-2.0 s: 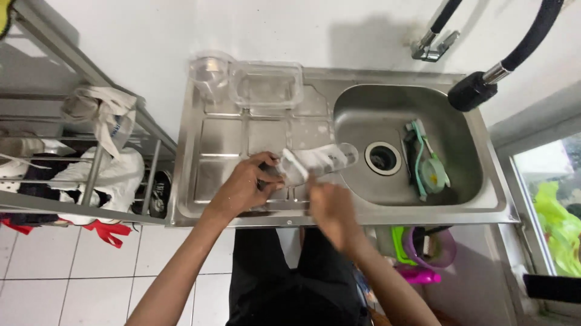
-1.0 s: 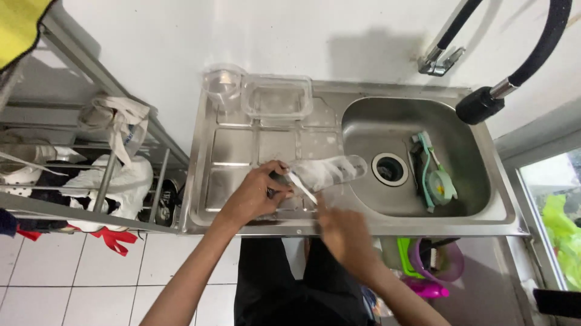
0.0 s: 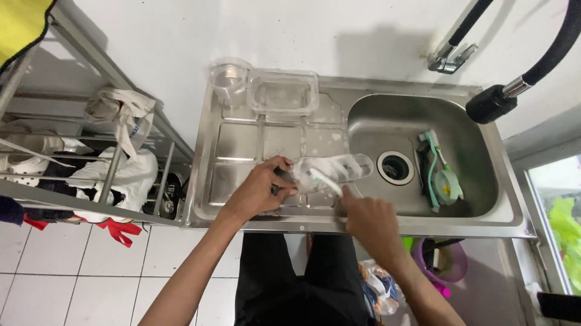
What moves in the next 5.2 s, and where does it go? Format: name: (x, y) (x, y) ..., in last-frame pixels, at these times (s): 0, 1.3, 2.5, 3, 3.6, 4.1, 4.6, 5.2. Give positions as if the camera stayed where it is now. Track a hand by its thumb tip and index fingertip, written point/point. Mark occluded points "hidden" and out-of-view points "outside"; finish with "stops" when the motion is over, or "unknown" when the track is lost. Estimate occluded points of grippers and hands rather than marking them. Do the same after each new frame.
soapy grey and white sock: (325, 171) (330, 167) (296, 161) (294, 161) (297, 162) stops
white toothbrush: (337, 188) (372, 177) (346, 172) (331, 163) (343, 162) (334, 175) (341, 161) (350, 169)
left hand: (293, 190)/(301, 188) (346, 199)/(344, 177) (317, 178)/(326, 167) (313, 176)/(324, 165) (318, 177)/(326, 171) stops
right hand: (350, 214)/(342, 197) (380, 195)/(376, 190) (356, 197)/(351, 178) (336, 187)/(339, 162) (348, 189)/(350, 165) (343, 204)/(344, 180) (342, 186)/(344, 177) (356, 195)/(356, 170)

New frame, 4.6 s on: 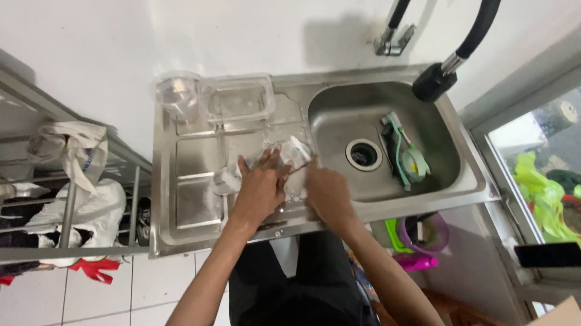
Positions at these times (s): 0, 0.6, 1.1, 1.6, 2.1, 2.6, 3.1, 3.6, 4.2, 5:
soapy grey and white sock: (261, 168) (264, 168) (261, 169) (261, 168) (261, 169) (262, 170) (261, 168) (262, 168) (271, 174) (273, 178)
white toothbrush: (308, 158) (317, 164) (300, 165) (296, 157) (307, 166) (322, 162) (303, 175) (323, 173) (314, 161) (304, 176)
left hand: (282, 182)/(292, 169) (283, 181)/(294, 171) (282, 186)/(292, 172) (278, 185)/(292, 171) (280, 175)/(292, 169) (279, 182)/(292, 173) (278, 181)/(292, 171) (280, 178)/(292, 169) (282, 183)/(283, 180) (284, 183)/(284, 163)
right hand: (313, 183)/(314, 173) (328, 189)/(323, 164) (311, 192)/(307, 175) (307, 173)/(304, 154) (319, 193)/(316, 165) (330, 188)/(328, 160) (312, 201)/(308, 174) (330, 198)/(329, 172) (323, 190)/(323, 162) (314, 201)/(308, 175)

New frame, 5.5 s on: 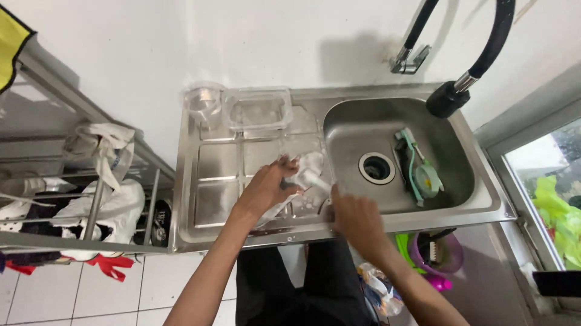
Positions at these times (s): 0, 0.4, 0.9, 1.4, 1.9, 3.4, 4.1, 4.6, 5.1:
soapy grey and white sock: (289, 186) (289, 184) (288, 185) (289, 187) (291, 189) (283, 185) (287, 184) (295, 188) (312, 185)
white toothbrush: (328, 187) (336, 174) (322, 182) (320, 183) (321, 183) (317, 179) (333, 181) (336, 173) (338, 176)
left hand: (301, 191)/(300, 169) (298, 191)/(296, 167) (301, 190)/(298, 169) (301, 192)/(299, 170) (298, 193)/(296, 170) (299, 191)/(301, 191) (299, 183)/(304, 181) (286, 192)/(299, 189) (312, 206)/(318, 150)
right hand: (340, 210)/(334, 182) (346, 199)/(344, 173) (326, 209)/(328, 182) (330, 207)/(324, 198) (336, 204)/(332, 198) (330, 200)/(323, 177) (343, 206)/(347, 203) (349, 188)/(343, 174) (353, 183)/(342, 180)

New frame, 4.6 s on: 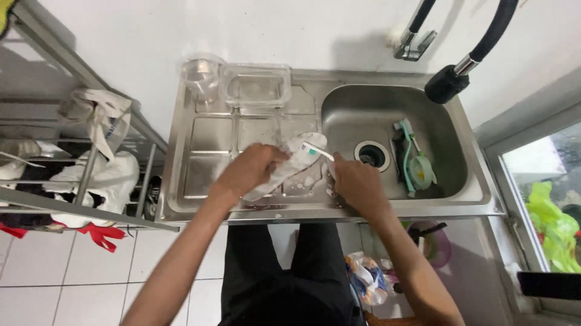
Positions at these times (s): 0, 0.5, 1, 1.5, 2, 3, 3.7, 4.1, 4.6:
soapy grey and white sock: (286, 167) (303, 165) (305, 165) (307, 163) (308, 166) (299, 163) stops
white toothbrush: (329, 156) (330, 158) (329, 147) (323, 175) (335, 167) (331, 151) (330, 154) (315, 199) (319, 188)
left hand: (276, 170)/(290, 168) (301, 185)/(312, 131) (305, 190)/(312, 128) (307, 189)/(316, 125) (304, 191)/(315, 129) (291, 206)/(312, 132) stops
right hand: (341, 171)/(336, 158) (344, 166)/(335, 163) (350, 157)/(338, 148) (339, 187)/(327, 174) (353, 186)/(344, 172) (355, 167)/(338, 152) (356, 175)/(349, 172) (333, 218)/(322, 196) (347, 210)/(336, 206)

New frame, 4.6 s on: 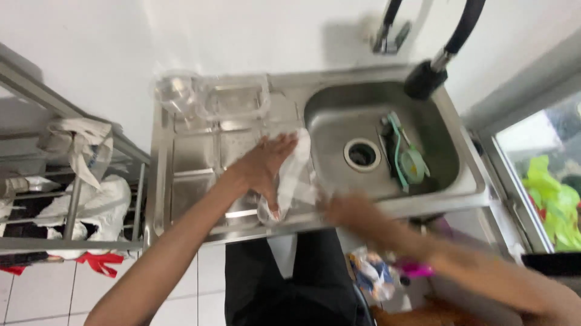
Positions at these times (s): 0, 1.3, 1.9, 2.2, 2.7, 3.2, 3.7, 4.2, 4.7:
soapy grey and white sock: (287, 177) (287, 176) (286, 175) (287, 176) (287, 173) (290, 163) (294, 160) (276, 196) (286, 179)
white toothbrush: (310, 195) (321, 162) (301, 194) (294, 204) (315, 160) (323, 182) (322, 190) (313, 193) (314, 179)
left hand: (280, 219)/(297, 142) (279, 220)/(298, 142) (278, 219)/(297, 141) (279, 219)/(298, 142) (280, 202)/(303, 145) (294, 159)/(301, 135) (292, 158)/(301, 132) (273, 202)/(264, 187) (276, 202)/(290, 191)
right hand: (341, 214)/(330, 211) (350, 179)/(330, 160) (319, 217)/(316, 203) (317, 220)/(294, 197) (334, 174)/(322, 157) (341, 198)/(319, 181) (348, 197)/(331, 188) (336, 215)/(321, 195) (322, 199)/(319, 181)

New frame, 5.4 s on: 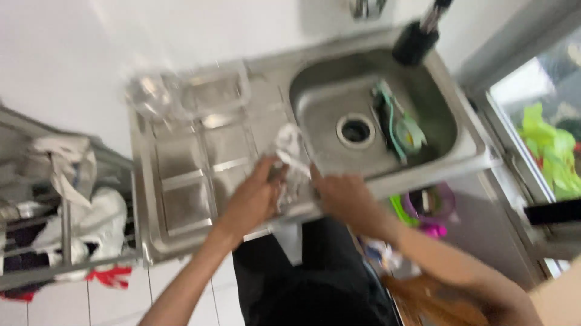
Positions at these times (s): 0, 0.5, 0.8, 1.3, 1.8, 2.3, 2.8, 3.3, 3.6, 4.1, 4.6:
soapy grey and white sock: (281, 168) (281, 165) (277, 167) (277, 166) (273, 169) (270, 166) (268, 170) (269, 173) (262, 173) (265, 174) (267, 174)
white toothbrush: (304, 168) (308, 159) (316, 146) (307, 160) (294, 167) (311, 159) (315, 151) (309, 169) (301, 172) (311, 155) (304, 172)
left hand: (282, 188)/(289, 158) (283, 185)/(292, 163) (280, 195)/(288, 164) (279, 187)/(291, 166) (277, 194)/(286, 167) (267, 202)/(280, 167) (275, 191)/(283, 168) (273, 193)/(282, 169) stops
right hand: (324, 193)/(322, 185) (321, 187)/(320, 182) (333, 160)/(325, 148) (321, 193)/(316, 156) (312, 190)/(299, 164) (333, 189)/(322, 159) (336, 167)/(322, 151) (324, 190)/(328, 188) (317, 206)/(318, 194) (325, 174)/(325, 165) (321, 195)/(320, 183)

